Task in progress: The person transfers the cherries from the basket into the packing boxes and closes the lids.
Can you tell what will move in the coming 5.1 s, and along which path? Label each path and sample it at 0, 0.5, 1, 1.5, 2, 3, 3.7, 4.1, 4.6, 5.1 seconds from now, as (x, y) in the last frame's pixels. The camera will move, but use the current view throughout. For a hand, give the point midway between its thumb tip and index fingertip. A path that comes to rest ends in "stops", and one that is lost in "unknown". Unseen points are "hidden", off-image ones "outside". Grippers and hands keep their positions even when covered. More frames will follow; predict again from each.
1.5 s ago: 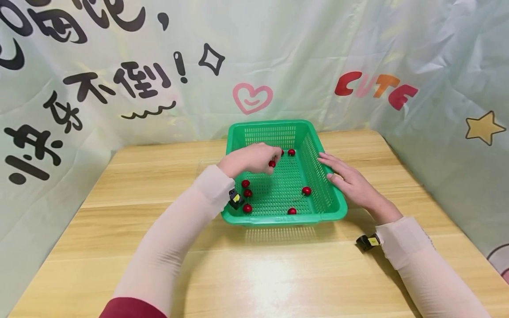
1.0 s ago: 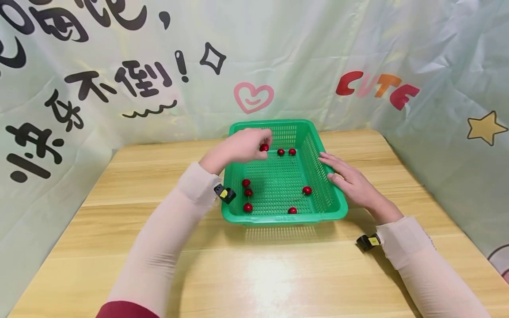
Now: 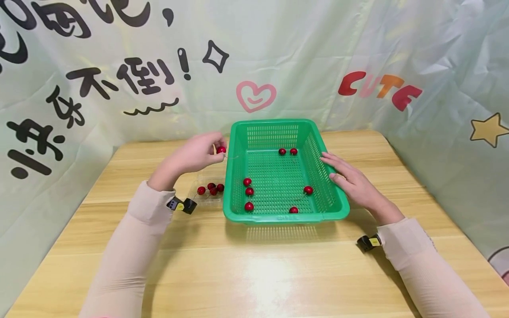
red cherry: (221, 150) (205, 164) (203, 179) (206, 190) hidden hidden hidden hidden hidden hidden
left hand: (227, 153) (210, 168) (208, 182) (210, 193) (210, 194) (229, 175) (246, 155) (260, 147) (280, 152) (305, 167)

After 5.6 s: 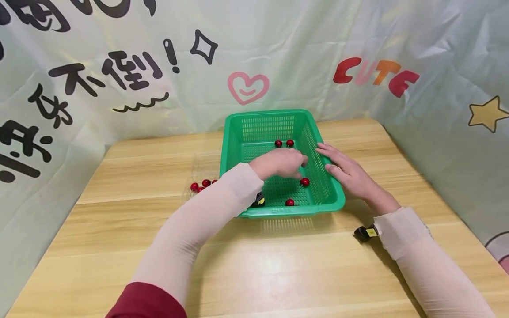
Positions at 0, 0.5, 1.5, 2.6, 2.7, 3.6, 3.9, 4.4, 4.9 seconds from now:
red cherry: (305, 182) (305, 182) (304, 180) (272, 142) (268, 139) (225, 138) (216, 146) (206, 161) (204, 174)
left hand: (308, 173) (310, 182) (308, 182) (276, 146) (272, 143) (228, 142) (219, 150) (210, 164) (207, 178)

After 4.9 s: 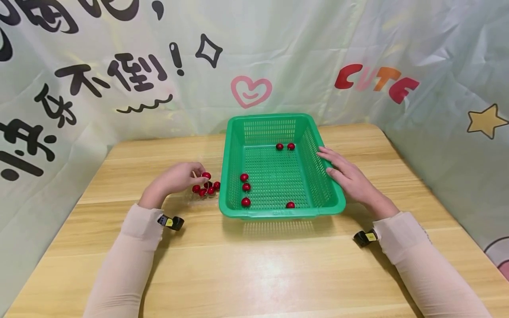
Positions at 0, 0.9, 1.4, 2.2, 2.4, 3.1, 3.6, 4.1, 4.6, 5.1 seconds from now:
red cherry: (206, 176) (211, 182) (215, 184) hidden hidden hidden hidden hidden hidden hidden
left hand: (209, 180) (214, 185) (217, 183) (226, 165) (227, 165) (226, 157) (245, 146) (268, 137) (280, 147) (277, 162)

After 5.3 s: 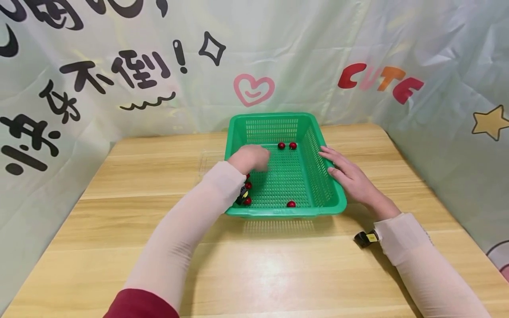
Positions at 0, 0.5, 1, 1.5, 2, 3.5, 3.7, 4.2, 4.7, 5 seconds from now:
red cherry: hidden hidden hidden hidden hidden (255, 148) (249, 147) (231, 152) (215, 159) (213, 167)
left hand: (270, 163) (254, 173) (254, 176) (261, 174) (269, 169) (261, 152) (255, 151) (238, 155) (223, 162) (220, 170)

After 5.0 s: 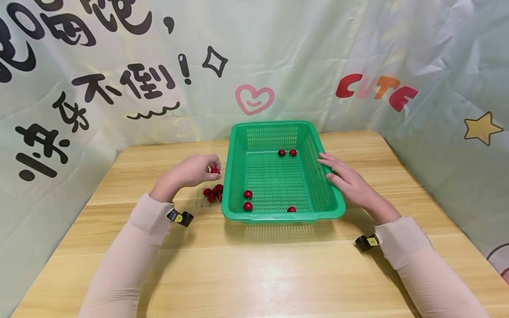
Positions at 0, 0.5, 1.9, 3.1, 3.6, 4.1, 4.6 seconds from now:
red cherry: (216, 172) (208, 182) hidden hidden hidden hidden hidden
left hand: (222, 175) (214, 187) (245, 164) (275, 172) (263, 187) (252, 193) (266, 183)

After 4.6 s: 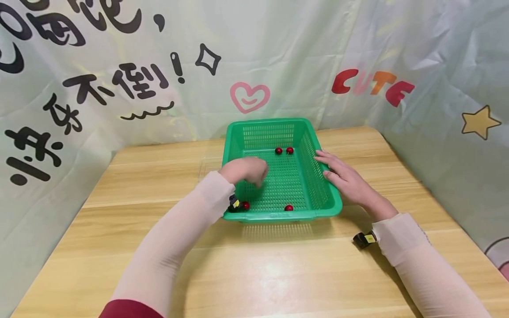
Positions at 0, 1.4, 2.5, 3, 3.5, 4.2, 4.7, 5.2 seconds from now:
red cherry: hidden (242, 149) (207, 164) (213, 172) hidden hidden hidden hidden
left hand: (262, 182) (247, 154) (215, 167) (221, 174) (230, 179) (219, 178) (213, 181) (210, 187)

